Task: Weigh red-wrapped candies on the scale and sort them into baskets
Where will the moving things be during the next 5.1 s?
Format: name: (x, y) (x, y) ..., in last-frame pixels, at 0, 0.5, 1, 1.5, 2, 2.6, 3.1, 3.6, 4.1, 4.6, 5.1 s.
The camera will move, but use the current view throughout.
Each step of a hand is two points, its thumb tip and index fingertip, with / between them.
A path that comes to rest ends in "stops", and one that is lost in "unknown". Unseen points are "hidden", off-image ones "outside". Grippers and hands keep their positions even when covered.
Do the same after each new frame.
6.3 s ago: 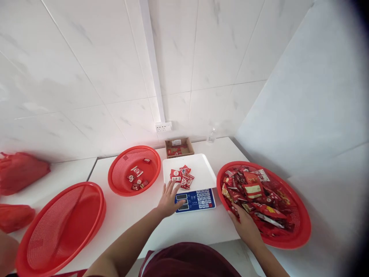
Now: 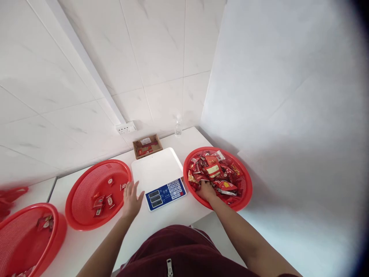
red packet with white label: hidden hidden (200, 183) (154, 176) (154, 176) (154, 176) (154, 176) (154, 176) (154, 176) (154, 176) (154, 172)
yellow and red snack packet: hidden hidden hidden (202, 179) (197, 188) (175, 187) (175, 189) (198, 189) stops
small red candy with round logo: hidden hidden hidden hidden hidden hidden (208, 177) (210, 173) (163, 184) (143, 178) (142, 174)
small red candy: hidden hidden hidden hidden hidden hidden hidden (216, 177) (179, 182) (165, 177) (165, 177)
left hand: (142, 191)/(138, 182) (166, 187)/(165, 179) (202, 182)/(200, 177) (161, 181)/(156, 180) (194, 185)/(190, 181) (172, 186)/(168, 182) (173, 188)/(170, 184) (193, 185)/(189, 177) (161, 179)/(160, 182) (159, 181)/(154, 171) (162, 185)/(159, 174)
right hand: (197, 190)/(201, 181) (205, 184)/(204, 175) (208, 190)/(203, 177) (204, 186)/(200, 176) (203, 187)/(195, 184) (197, 187)/(198, 174) (204, 180)/(203, 177) (207, 175)/(206, 175) (173, 183)/(174, 179) (183, 184)/(183, 176) (199, 184)/(200, 184)

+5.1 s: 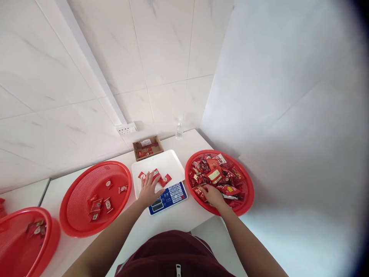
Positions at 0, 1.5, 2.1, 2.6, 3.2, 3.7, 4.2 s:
red candy packet with white pattern: hidden hidden hidden (204, 181) (177, 197) (144, 192) (140, 184)
left hand: (164, 189)/(160, 177) (158, 204)/(156, 192) (157, 207)/(155, 195) (157, 206)/(157, 196) (180, 195)/(177, 192) (148, 191)/(143, 183) (162, 181)/(159, 171)
right hand: (201, 188)/(201, 187) (218, 194)/(212, 189) (194, 190)/(197, 179) (203, 180)/(202, 176) (181, 194)/(182, 188) (181, 196)/(184, 192) (182, 199)/(185, 195)

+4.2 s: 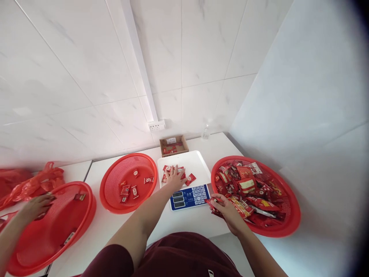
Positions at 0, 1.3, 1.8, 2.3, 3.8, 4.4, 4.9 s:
left hand: (187, 179)/(184, 169) (181, 189)/(177, 178) (177, 196)/(175, 186) (179, 197)/(177, 188) (175, 204)/(176, 197) (175, 214)/(177, 208) (172, 204)/(174, 198)
right hand: (211, 199)/(212, 197) (225, 184)/(222, 179) unknown

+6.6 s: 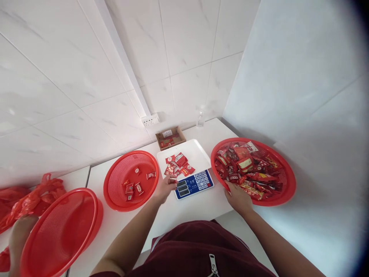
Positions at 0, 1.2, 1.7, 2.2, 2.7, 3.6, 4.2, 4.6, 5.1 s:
small dark red candy: (172, 182) (179, 208) (181, 206) (182, 208) (178, 203) (184, 210) (208, 232) (224, 231) (257, 186)
small red candy with white circle: hidden hidden hidden (221, 172) (198, 169) (189, 169) stops
left hand: (177, 184)/(177, 178) (183, 196)/(183, 199) (184, 195)/(184, 198) (186, 196)/(186, 200) (184, 201)/(183, 200) (190, 213)/(187, 203) (190, 170)/(184, 158) (189, 172)/(186, 161) (200, 208)/(195, 195)
right hand: (227, 189)/(225, 182) (221, 176)/(221, 167) (225, 173)/(224, 172) (222, 172)/(220, 173) (198, 164)/(198, 165) (184, 210)/(185, 211) (205, 227)/(205, 228) (223, 222)/(221, 225) (256, 192)/(251, 180)

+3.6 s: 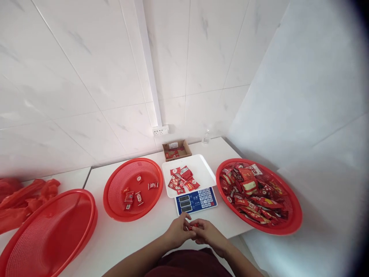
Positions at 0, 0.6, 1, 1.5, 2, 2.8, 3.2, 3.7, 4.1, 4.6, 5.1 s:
small dark red candy: (189, 226) (212, 255) (231, 256) (264, 210) hidden hidden hidden hidden hidden hidden hidden
left hand: (195, 231)/(191, 219) (196, 184)/(189, 171) (195, 186)/(192, 175) (205, 226)/(200, 211) (207, 237)/(200, 224) (203, 239)/(200, 226) (173, 217)/(172, 206) (176, 195)/(177, 190) (183, 191)/(183, 192) (202, 183)/(192, 168) (188, 181)/(182, 168)
right hand: (190, 226)/(189, 227) (210, 249)/(209, 251) (231, 244)/(228, 248) (263, 216)/(258, 203) (248, 214)/(239, 203) (237, 221)/(233, 209) (235, 213)/(232, 211) stops

